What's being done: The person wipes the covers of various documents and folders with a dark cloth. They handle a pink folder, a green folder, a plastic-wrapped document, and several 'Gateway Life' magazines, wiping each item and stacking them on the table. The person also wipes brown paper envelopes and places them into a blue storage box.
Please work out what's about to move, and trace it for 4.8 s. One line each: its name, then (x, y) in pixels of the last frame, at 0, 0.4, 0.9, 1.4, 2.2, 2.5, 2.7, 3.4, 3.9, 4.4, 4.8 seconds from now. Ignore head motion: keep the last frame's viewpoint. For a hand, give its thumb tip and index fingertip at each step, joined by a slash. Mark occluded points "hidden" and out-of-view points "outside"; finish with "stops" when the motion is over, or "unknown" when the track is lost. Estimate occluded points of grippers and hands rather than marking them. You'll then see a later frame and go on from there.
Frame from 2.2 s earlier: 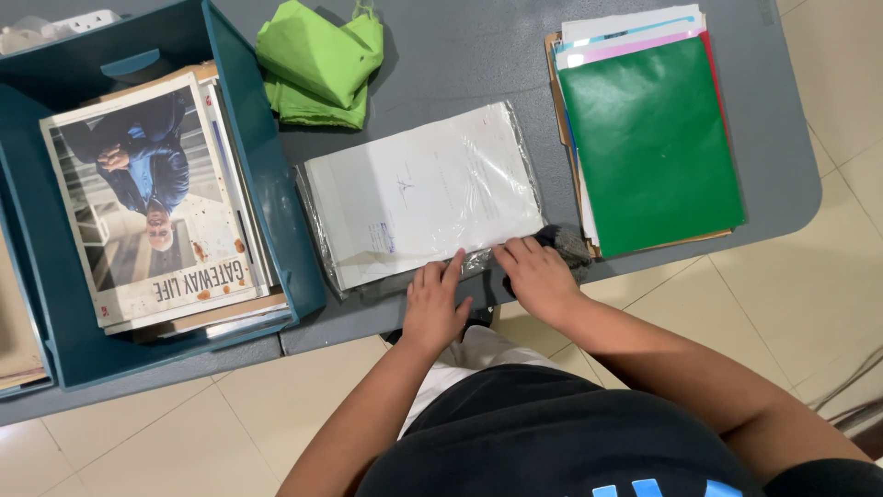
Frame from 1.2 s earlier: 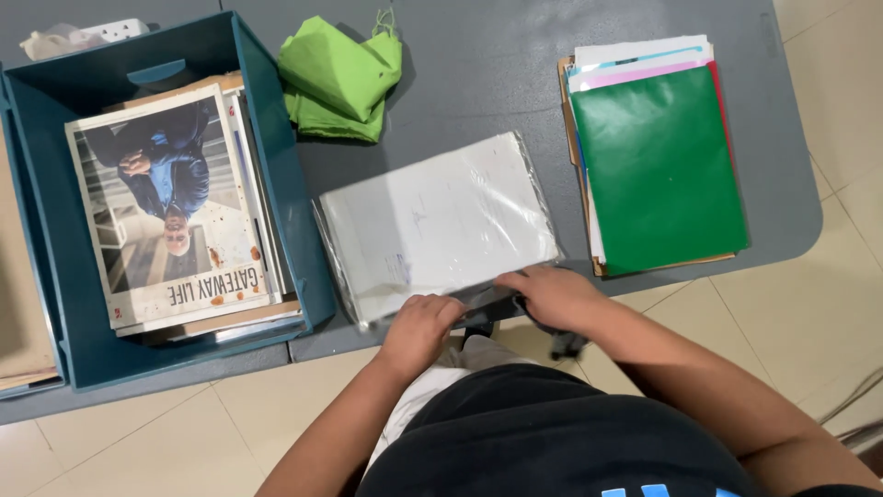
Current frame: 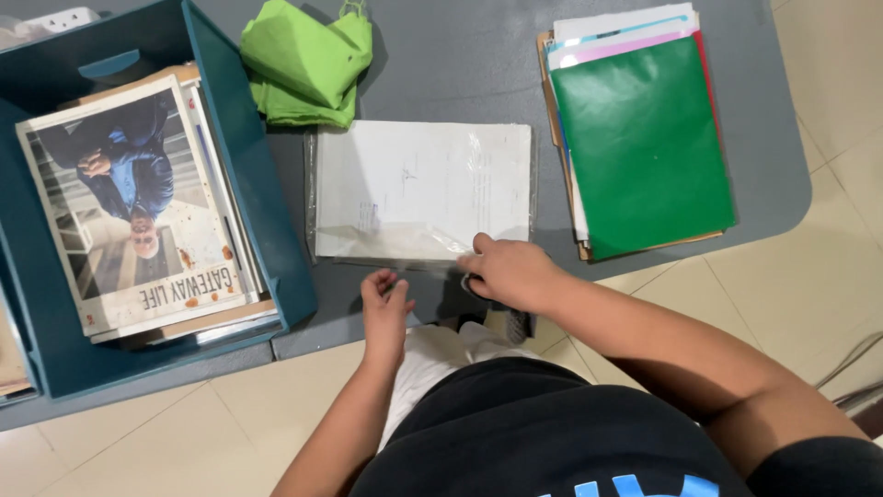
dark grey cloth: (513, 319) (526, 267) (609, 281) (707, 220) (692, 159) (490, 175) (373, 218) (237, 280) (554, 193) (534, 189) (506, 160)
plastic-wrapped white document: (421, 192) (424, 198) (475, 135) (590, 165) (607, 146) (670, 130) stops
stained Gateway Life magazine with seated man: (135, 207) (135, 207) (135, 207) (135, 207) (135, 207) (135, 207) (135, 207) (150, 233) (407, 218) (508, 193) (506, 214)
left hand: (402, 283)/(389, 272) (396, 257)/(400, 267) (430, 220)/(414, 185) (523, 193)/(513, 179) (564, 179)/(559, 169) (478, 192)/(466, 156) (342, 238)/(331, 206) (220, 289)/(186, 279) (370, 246)/(349, 208) (457, 263)/(450, 222) (458, 288)/(433, 247)
right hand: (475, 286)/(462, 263) (461, 299)/(457, 243) (549, 224)/(545, 207) (662, 170)/(653, 160) (707, 110)/(722, 70) (509, 192)/(498, 124) (391, 221)/(376, 174) (226, 265)/(230, 240) (537, 174)/(511, 159) (545, 215)/(529, 172) (517, 179)/(509, 137)

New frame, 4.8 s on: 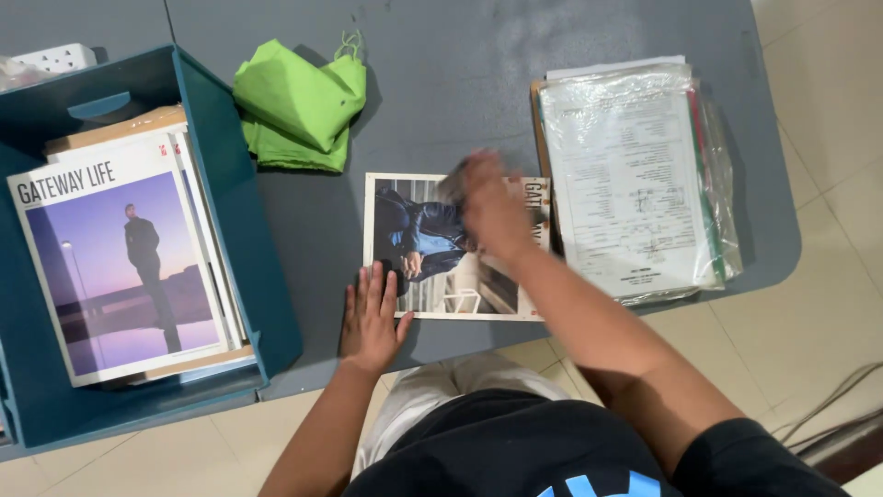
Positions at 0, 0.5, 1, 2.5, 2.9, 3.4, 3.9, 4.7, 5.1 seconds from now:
dark grey cloth: (465, 186) (494, 220) (418, 264) (508, 213) (629, 203) (716, 252) (645, 252) (390, 215) (289, 292)
stained Gateway Life magazine with seated man: (455, 247) (451, 238) (474, 223) (432, 232) (474, 206) (648, 136) (597, 194) (624, 211) (624, 211)
purple Gateway Life magazine: (119, 258) (119, 258) (119, 258) (119, 258) (119, 258) (119, 258) (119, 258) (119, 258) (207, 252)
left hand: (411, 314)/(386, 272) (404, 285)/(374, 244) (450, 206)/(445, 153) (413, 300)/(421, 272) (431, 281)/(450, 258) (544, 194)/(553, 179) (525, 222)/(511, 198) (395, 255)/(374, 222) (217, 270)/(174, 255)
right hand: (475, 206)/(469, 163) (429, 256)/(435, 204) (422, 312)/(429, 252) (512, 182)/(521, 169) (672, 199)/(670, 192) (722, 207)/(729, 146) (653, 211)/(660, 183) (397, 217)/(402, 188) (282, 271)/(294, 212)

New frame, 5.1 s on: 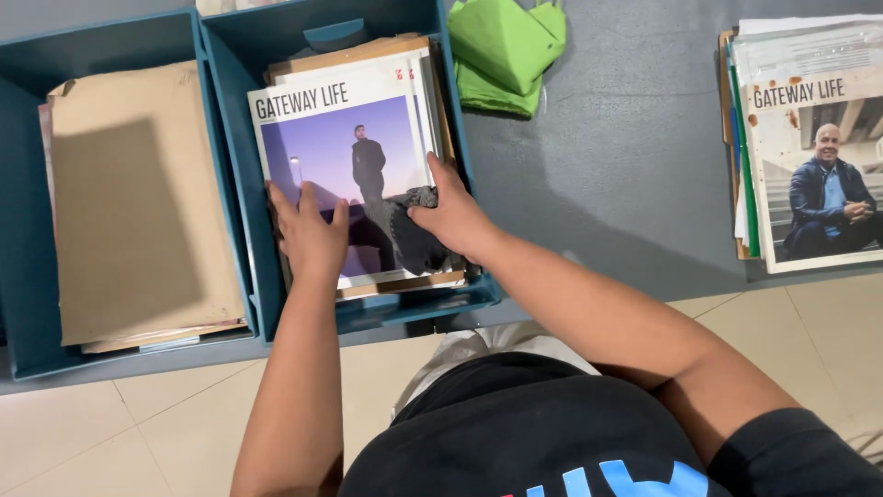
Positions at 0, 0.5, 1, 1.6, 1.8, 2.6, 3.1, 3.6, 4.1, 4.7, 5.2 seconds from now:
dark grey cloth: (414, 231) (431, 223) (636, 135) (576, 207) (542, 215) (590, 117) (651, 233) (712, 206) (480, 185) (528, 245) (605, 252)
purple Gateway Life magazine: (342, 179) (378, 174) (527, 136) (548, 173) (536, 189) (526, 182) (566, 191) (557, 169) (549, 171) (549, 178) (586, 171)
left hand: (341, 202)/(302, 183) (302, 180)/(290, 184) (436, 168)/(426, 134) (474, 228)/(461, 189) (488, 218)/(470, 180) (491, 184)/(451, 153) (460, 143)/(461, 163) (455, 190)/(450, 176) (495, 231)/(469, 192) (489, 220)/(469, 186) (527, 179)/(516, 159)
right hand: (412, 207)/(429, 150) (427, 205)/(421, 159) (654, 93)/(658, 44) (561, 242)/(555, 203) (545, 234)/(529, 214) (582, 155)/(574, 125) (676, 210)/(691, 185) (726, 195)/(742, 149) (477, 232)/(458, 196) (547, 277)/(526, 250) (615, 215)/(591, 216)

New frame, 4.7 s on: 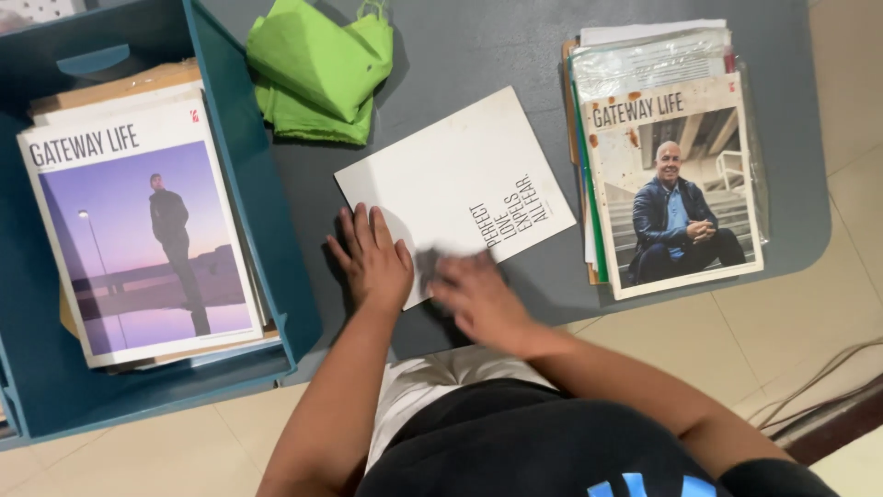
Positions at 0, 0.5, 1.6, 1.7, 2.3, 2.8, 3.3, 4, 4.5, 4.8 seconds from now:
dark grey cloth: (439, 273) (518, 276) (827, 200) (790, 226) (748, 258) (737, 247) (779, 212) (318, 316) (319, 310) (304, 323)
purple Gateway Life magazine: (455, 196) (480, 199) (646, 185) (678, 137) (645, 170) (636, 169) (723, 182) stops
purple Gateway Life magazine: (141, 226) (141, 226) (141, 226) (141, 226) (141, 226) (141, 226) (141, 226) (234, 235) (216, 245) (176, 267)
left hand: (400, 243)/(373, 209) (418, 215)/(406, 190) (578, 128)/(563, 109) (569, 97)/(555, 92) (563, 183)/(552, 160) (565, 188)/(540, 164) (605, 186)/(578, 146) (188, 264)/(133, 259) (159, 273)/(106, 256) (105, 297)/(62, 281)
right hand: (463, 305)/(436, 282) (523, 238)/(502, 236) outside/(818, 142) (846, 174)/(767, 158) (730, 215)/(707, 203) (727, 214)/(722, 181) (801, 183)/(811, 143) (301, 301)/(312, 223) (302, 293)/(308, 234) (288, 309)/(285, 250)

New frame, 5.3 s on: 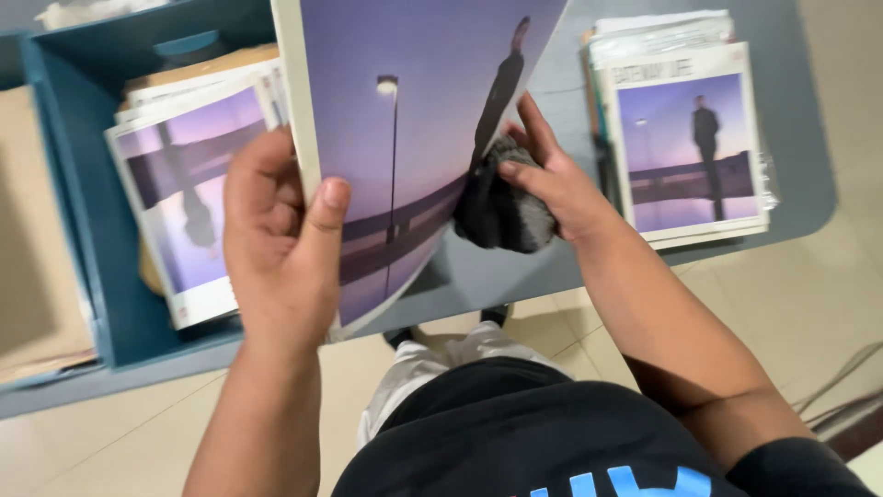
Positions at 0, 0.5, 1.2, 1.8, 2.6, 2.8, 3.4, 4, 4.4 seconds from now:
dark grey cloth: (504, 204) (627, 219) (530, 186) (470, 252) (549, 147) (532, 208) (620, 211) (539, 162) (491, 139)
purple Gateway Life magazine: (407, 138) (527, 176) (499, 199) (494, 200) (498, 195) (507, 198) (507, 157) (493, 211) (501, 211)
left hand: (347, 194)/(310, 158) (467, 201)/(440, 161) (448, 234)/(435, 197) (439, 234)/(428, 199) (445, 232)/(430, 196) (470, 219)/(454, 192) (439, 195)/(438, 182) (454, 248)/(455, 236) (458, 248)/(459, 242)
right hand: (506, 174)/(518, 102) (619, 192)/(622, 162) (529, 223)/(512, 187) (477, 290)/(460, 258) (539, 188)/(548, 146) (519, 244)/(528, 200) (584, 207)/(585, 168) (542, 205)/(527, 174) (481, 167)/(461, 146)

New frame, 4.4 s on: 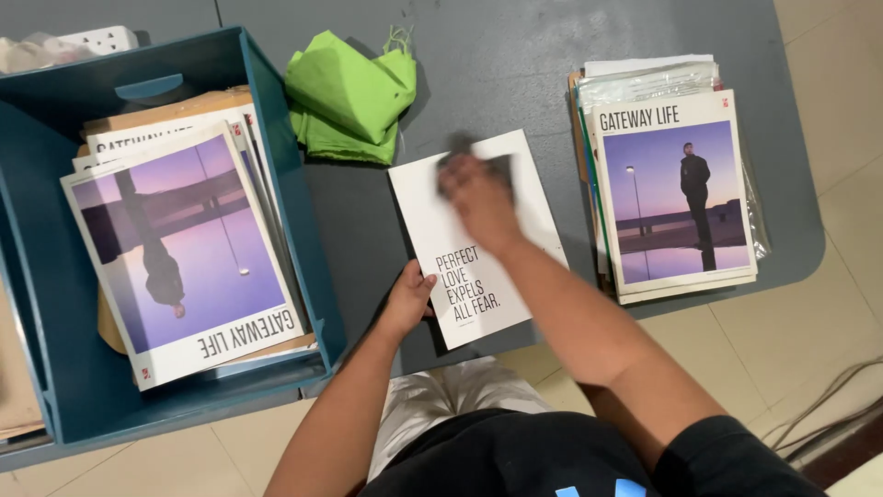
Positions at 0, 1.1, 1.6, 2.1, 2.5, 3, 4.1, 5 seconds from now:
dark grey cloth: (472, 168) (659, 270) (756, 246) (610, 237) (418, 249) (305, 261) (406, 227) (494, 192)
purple Gateway Life magazine: (480, 240) (562, 217) (615, 208) (679, 226) stops
purple Gateway Life magazine: (185, 255) (185, 255) (185, 255) (185, 255) (185, 255) (242, 257) (271, 215) (459, 244)
left hand: (435, 274)/(436, 267) (486, 259)/(474, 216) (555, 243)/(531, 215) (596, 237)/(590, 208) (354, 252)/(355, 227) (231, 291)/(180, 274) (225, 276)/(196, 244) (426, 295)/(397, 258)
right hand: (461, 197)/(442, 173) (644, 268)/(651, 231) (769, 229)/(788, 210) (662, 221)/(652, 180) (415, 259)/(417, 201) (312, 270)/(309, 217) (423, 236)/(425, 172) (484, 238)/(473, 201)

